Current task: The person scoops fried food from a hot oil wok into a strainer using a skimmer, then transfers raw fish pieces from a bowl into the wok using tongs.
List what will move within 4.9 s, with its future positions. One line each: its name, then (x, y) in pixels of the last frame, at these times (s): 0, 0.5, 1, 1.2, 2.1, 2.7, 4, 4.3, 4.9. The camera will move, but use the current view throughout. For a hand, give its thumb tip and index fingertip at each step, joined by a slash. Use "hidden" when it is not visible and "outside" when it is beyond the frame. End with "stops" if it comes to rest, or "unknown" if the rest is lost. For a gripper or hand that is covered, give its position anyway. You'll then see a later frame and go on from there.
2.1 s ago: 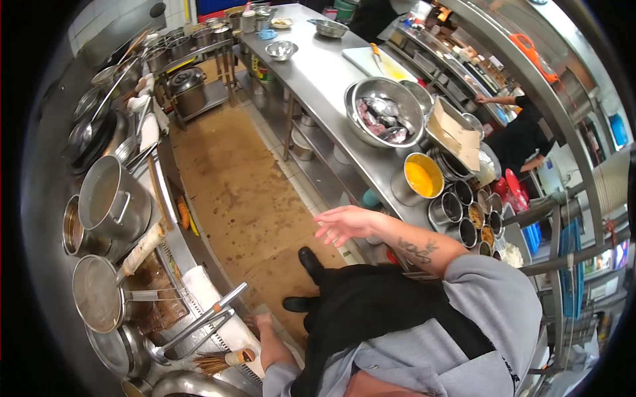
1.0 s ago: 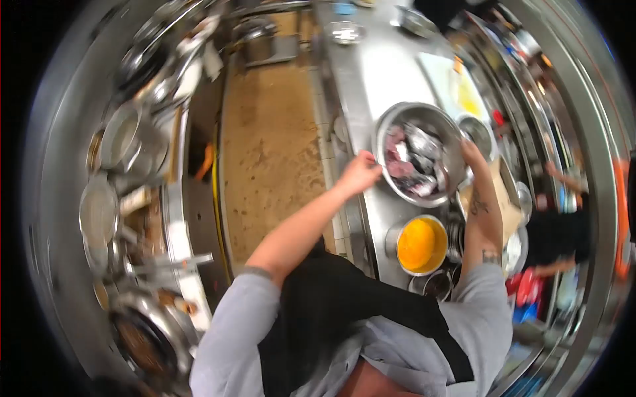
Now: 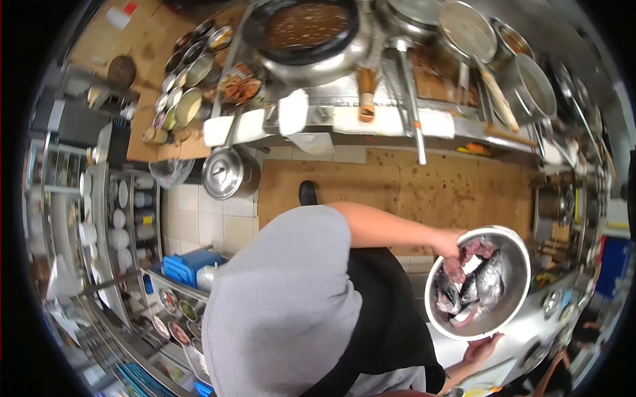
perforated steel colander bowl: (479, 283) (246, 117) (188, 105) (214, 111) (406, 258) (264, 119) (210, 99) (209, 101) (203, 105)
large steel mixing bowl: (477, 285) (253, 122) (196, 111) (192, 117) (443, 350) (475, 354) hidden hidden hidden
long metal tongs: (399, 101) (399, 101) (399, 101) (399, 101) (399, 101) (399, 101) (410, 86) (410, 88) (331, 81)
left hand: (460, 277)/(473, 260) (242, 111)/(253, 110) (192, 125)/(196, 120) (189, 113)/(187, 108) (319, 178)/(331, 165) (246, 153)/(244, 145) (217, 140)/(217, 144) (219, 142)/(218, 144) (222, 141)/(223, 140)
right hand: (500, 333)/(493, 324) (363, 174)/(367, 159) (261, 140)/(265, 128) (258, 151)/(265, 137) (409, 341)/(418, 340) (477, 322)/(481, 318) (401, 113)/(410, 106) (399, 115)/(406, 112) (318, 105)/(331, 93)

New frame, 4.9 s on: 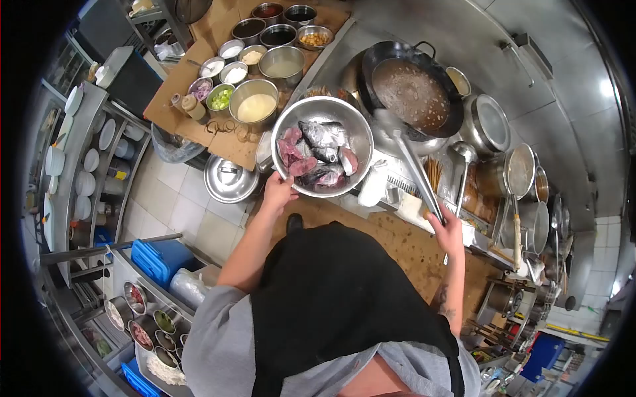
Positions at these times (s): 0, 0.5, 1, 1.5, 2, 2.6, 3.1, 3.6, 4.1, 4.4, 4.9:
long metal tongs: (415, 169) (367, 147) (373, 150) (459, 113) (451, 114) (463, 110) (390, 161) (378, 163) (356, 157) (373, 155) (399, 131)
silver-skinned raw fish piece: (317, 134) (317, 134) (320, 139) (426, 84) (426, 94) hidden hidden hidden hidden hidden hidden
silver-skinned raw fish piece: hidden hidden hidden (328, 129) (328, 129) (328, 129) (328, 129) (328, 129) (328, 129) (340, 126) (363, 81)
right hand: (430, 217)/(437, 206) (401, 167)/(406, 155) (414, 176)/(416, 166) (481, 158)/(481, 157) (466, 140)/(470, 152) (477, 140)/(482, 153) (409, 191)/(420, 180) (398, 194)/(405, 175) (386, 198)/(386, 178) (389, 199)/(398, 183) (412, 186)/(425, 173)

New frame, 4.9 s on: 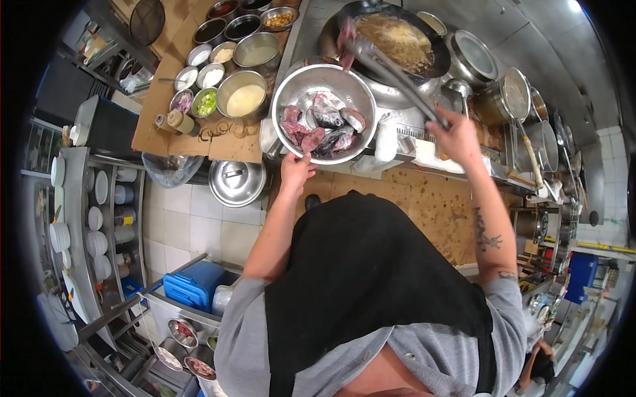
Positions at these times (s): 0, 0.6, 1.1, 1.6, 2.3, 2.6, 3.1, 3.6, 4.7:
long metal tongs: (397, 79) (401, 28) (378, 13) (360, 122) (371, 117) (372, 119) (371, 121) (375, 125) (453, 68)
silver-skinned raw fish piece: (347, 42) (384, 28) hidden hidden hidden hidden hidden hidden hidden
pink and silver raw fish piece: (326, 112) (326, 112) (326, 112) (326, 112) (331, 100) (330, 97) (324, 91) (318, 104) (422, 57)
right hand: (430, 125)/(437, 111) (414, 36)/(421, 39) (387, 18)/(406, 24) (410, 137)/(406, 117) (413, 136)/(412, 123) (423, 143)/(420, 126) (409, 152)/(412, 137) (406, 153)/(408, 150) (462, 92)/(471, 100)

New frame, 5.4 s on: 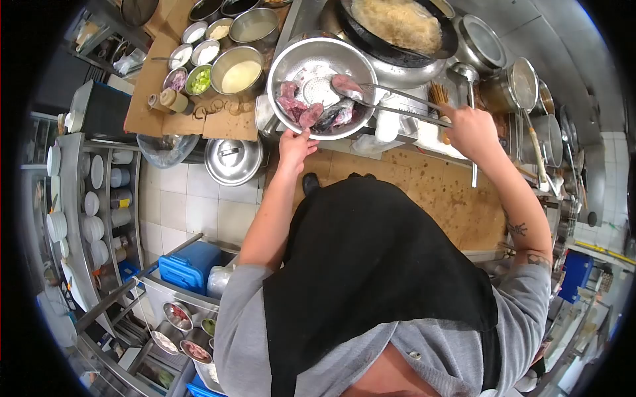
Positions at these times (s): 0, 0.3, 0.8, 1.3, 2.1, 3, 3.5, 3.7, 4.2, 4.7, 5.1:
long metal tongs: (399, 102) (394, 98) (410, 78) (456, 33) (463, 44) (403, 84) (440, 16) (418, 20) (386, 52) (359, 100) (347, 90)
pink and white raw fish piece: (347, 86) (344, 84) (340, 66) (401, 13) hidden hidden hidden hidden hidden hidden hidden
red and dark raw fish piece: (330, 114) (330, 114) (330, 114) (330, 114) (330, 114) (340, 93) (392, 10) (392, 25) hidden hidden hidden
right hand: (458, 127)/(446, 106) (448, 114)/(437, 97) (466, 111)/(462, 89) (504, 68)/(504, 51) (511, 77)/(502, 57) (467, 100)/(456, 80) (483, 39)/(483, 27) (454, 27)/(453, 23) (437, 59)/(413, 35) (420, 96)/(400, 78) (403, 73)/(390, 66)

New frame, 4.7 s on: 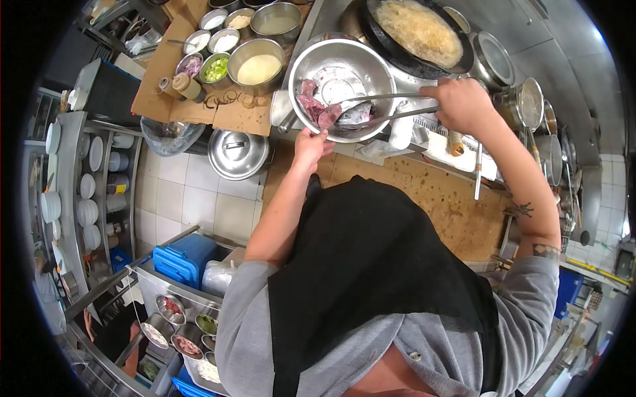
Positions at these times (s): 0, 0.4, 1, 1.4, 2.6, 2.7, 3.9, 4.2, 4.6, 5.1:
long metal tongs: (386, 107) (375, 96) (448, 27) (415, 21) (381, 82) (395, 79) (472, 70) (470, 75) (476, 62) (373, 104)
small pink raw fish piece: (329, 115) (330, 113) (401, 16) (383, 17) hidden hidden hidden hidden hidden hidden
small pink raw fish piece: (308, 88) (308, 88) (308, 88) (308, 88) (310, 90) (312, 91) (436, 40) (442, 51) hidden hidden
right hand: (444, 109)/(426, 90) (431, 86)/(419, 77) (491, 50)/(490, 43) (445, 43)/(450, 40) (435, 97)/(428, 81) (446, 98)/(439, 81) (497, 106)/(499, 102) (491, 103)/(494, 106) (503, 106)/(508, 94) (425, 118)/(420, 98)

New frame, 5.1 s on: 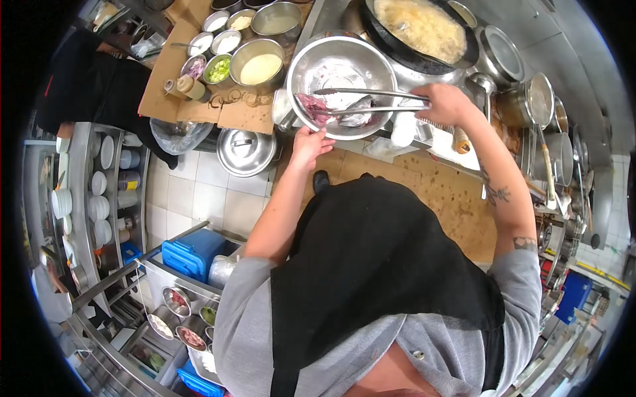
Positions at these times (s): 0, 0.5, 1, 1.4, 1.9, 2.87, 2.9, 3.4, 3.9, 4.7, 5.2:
long metal tongs: (370, 101) (386, 84) (457, 15) (425, 11) (417, 82) (382, 103) (382, 103) (452, 57) (477, 73) (472, 53) (503, 65)
long red raw fish piece: (314, 108) (319, 81) (398, 2) (388, 3) hidden hidden hidden hidden hidden hidden hidden
gray raw fish head piece: (357, 112) (357, 112) (357, 112) (357, 112) (357, 112) (321, 86) (323, 84) (393, 11) (439, 53) (437, 44) hidden
right hand: (423, 115)/(418, 94) (440, 110)/(437, 94) (494, 54)/(498, 46) (444, 28)/(454, 34) (480, 76)/(457, 55) (437, 120)/(435, 112) (437, 121)/(436, 113) (498, 103)/(500, 93) (507, 99)/(513, 92) (504, 78)/(506, 69) (522, 101)/(528, 96)

